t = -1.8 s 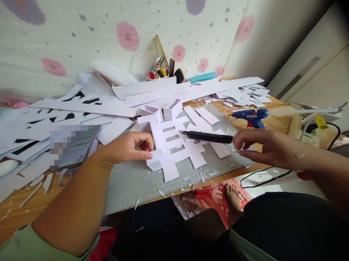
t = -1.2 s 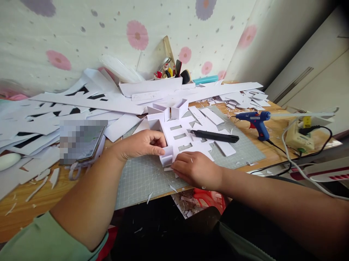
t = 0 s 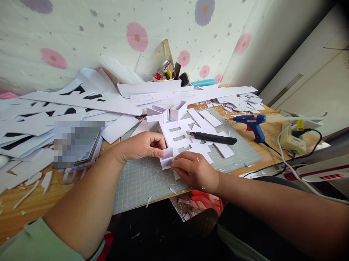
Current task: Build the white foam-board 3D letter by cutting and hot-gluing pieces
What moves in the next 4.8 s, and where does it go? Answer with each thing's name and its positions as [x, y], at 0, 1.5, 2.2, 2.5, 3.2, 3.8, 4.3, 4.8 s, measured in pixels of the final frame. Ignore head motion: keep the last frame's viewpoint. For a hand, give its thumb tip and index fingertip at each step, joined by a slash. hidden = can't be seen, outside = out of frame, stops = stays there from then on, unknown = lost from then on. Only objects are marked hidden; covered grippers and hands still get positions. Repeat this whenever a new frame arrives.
small thin foam-board sliver: hidden [174, 162] [167, 155] [166, 159] [165, 158] [165, 159] [165, 157] [174, 146]
left hand: [167, 156]/[161, 153] [168, 152]/[163, 153] [165, 155]/[165, 154] [164, 158]/[163, 156] [165, 159]/[162, 155] [165, 159]/[163, 156] [164, 159]/[162, 156] [168, 146]/[168, 138]
right hand: [175, 167]/[172, 170] [183, 161]/[184, 163] [171, 161]/[164, 156] [170, 162]/[165, 162] [170, 162]/[165, 163] [170, 162]/[165, 163] [171, 162]/[165, 156] [190, 160]/[175, 162]

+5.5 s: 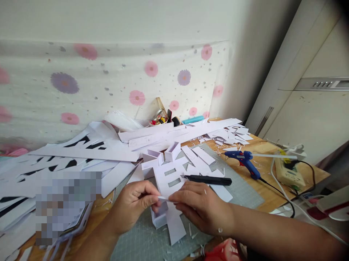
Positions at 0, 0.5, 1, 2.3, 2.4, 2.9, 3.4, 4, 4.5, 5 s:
black utility knife: [209, 180] [203, 179] [218, 157] [225, 168] stops
small thin foam-board sliver: [164, 198] [132, 176] [125, 194] stops
rectangular white foam-board offcut: [203, 155] [203, 155] [203, 155] [203, 155] [203, 155] [203, 155] [202, 156] [190, 217] [185, 223] [200, 165]
small white foam-board scrap: hidden hidden [191, 176] [174, 206] [172, 207] [183, 180] [187, 181] stops
left hand: [159, 196]/[156, 201] [127, 167]/[120, 180] [132, 170]/[131, 171] [159, 195]/[158, 196] [160, 198]/[159, 199] [156, 189]/[155, 193] [155, 190]/[154, 190] [167, 223]/[174, 195] [168, 225]/[175, 195] [126, 166]/[127, 166]
right hand: [179, 207]/[168, 202] [208, 186]/[201, 178] [224, 163]/[218, 153] [180, 206]/[170, 205] [179, 208]/[169, 204] [185, 173]/[180, 169] [206, 157]/[205, 156] [205, 223]/[199, 217] [200, 251]/[186, 229] [206, 169]/[201, 168]

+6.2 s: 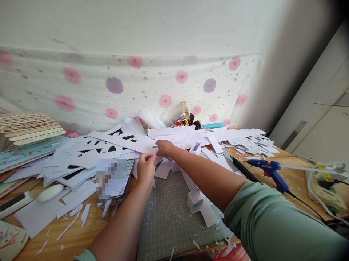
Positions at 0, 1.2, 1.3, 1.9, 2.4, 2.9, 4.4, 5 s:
black utility knife: [243, 170] [243, 170] [243, 170] [243, 170] [242, 166] [242, 161] [249, 215] [258, 169]
long white foam-board strip: hidden [211, 184] [211, 203] [240, 194] [182, 151] [151, 153] [191, 139] [194, 174]
left hand: [154, 155]/[153, 154] [155, 146]/[154, 144] [163, 149]/[163, 146] [173, 157]/[158, 144] [177, 153]/[185, 140] [177, 153]/[177, 133] [193, 148]/[193, 129] [218, 187]/[226, 168]

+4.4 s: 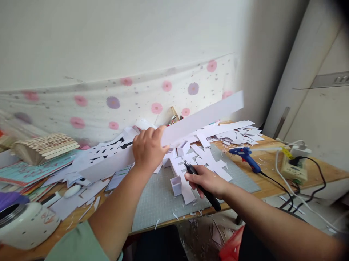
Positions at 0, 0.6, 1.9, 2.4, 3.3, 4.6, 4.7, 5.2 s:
black utility knife: [203, 187] [208, 153] [226, 176] [207, 192] [212, 202] [222, 174] [219, 165] [223, 170]
long white foam-board strip: [164, 138] [158, 161] [215, 198] [213, 214] [221, 228] [226, 248] [230, 255] [232, 258]
left hand: [166, 144]/[164, 130] [182, 170]/[186, 155] [183, 158]/[182, 160] [176, 194]/[185, 176] [188, 195]/[194, 183] [189, 195]/[194, 189] stops
right hand: [184, 172]/[189, 177] [198, 160]/[201, 153] [214, 188]/[212, 183] [198, 194]/[196, 198] [201, 205]/[201, 207] [219, 185]/[214, 170] [215, 173]/[213, 161] [220, 168]/[211, 161]

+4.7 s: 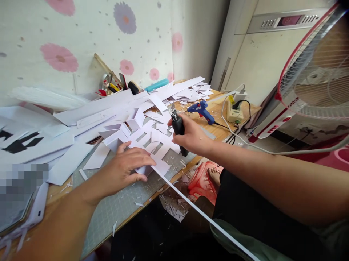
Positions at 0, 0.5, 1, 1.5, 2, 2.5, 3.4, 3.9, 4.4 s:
black utility knife: [178, 129] [183, 134] [195, 120] [179, 142] [178, 145] [173, 144] [179, 139] [165, 129] [166, 140]
long white foam-board strip: [201, 212] [204, 213] [203, 213] [203, 214] [204, 214] [204, 214] [202, 207] [166, 152] [161, 146]
left hand: [149, 178]/[154, 168] [151, 178]/[154, 167] [151, 179]/[153, 166] [150, 179]/[154, 166] [150, 178]/[153, 167] [150, 177]/[155, 166] [147, 165]/[154, 168] [122, 163]/[133, 163] [122, 149]/[126, 139]
right hand: [176, 139]/[170, 127] [179, 132]/[168, 127] [180, 134]/[183, 132] [169, 160]/[173, 153] [169, 168]/[170, 160] [164, 157]/[167, 152] [173, 136]/[165, 133] [166, 137]/[160, 123] [172, 156]/[156, 132]

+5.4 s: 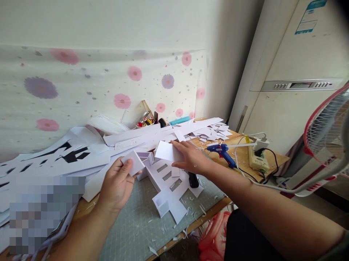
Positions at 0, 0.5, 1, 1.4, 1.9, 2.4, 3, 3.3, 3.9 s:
blue hot glue gun: [220, 151] [219, 150] [210, 151] [198, 152] [188, 159] [187, 170] [192, 167] [190, 169] [194, 163]
long white foam-board strip: [172, 152] [176, 163] [176, 163] [176, 163] hidden hidden hidden hidden hidden
small square-cut foam-board piece: [133, 162] [145, 166] [153, 169] [146, 164] [146, 167] [155, 179] [138, 186] [125, 187] [143, 178]
left hand: [132, 158]/[132, 155] [142, 164]/[143, 162] [148, 169]/[148, 171] [142, 166]/[141, 168] [143, 164]/[143, 162] [148, 178]/[149, 177] [134, 184]/[132, 181] [121, 180]/[116, 180] [139, 180]/[144, 179]
right hand: [174, 165]/[171, 142] [229, 160]/[234, 163] unknown

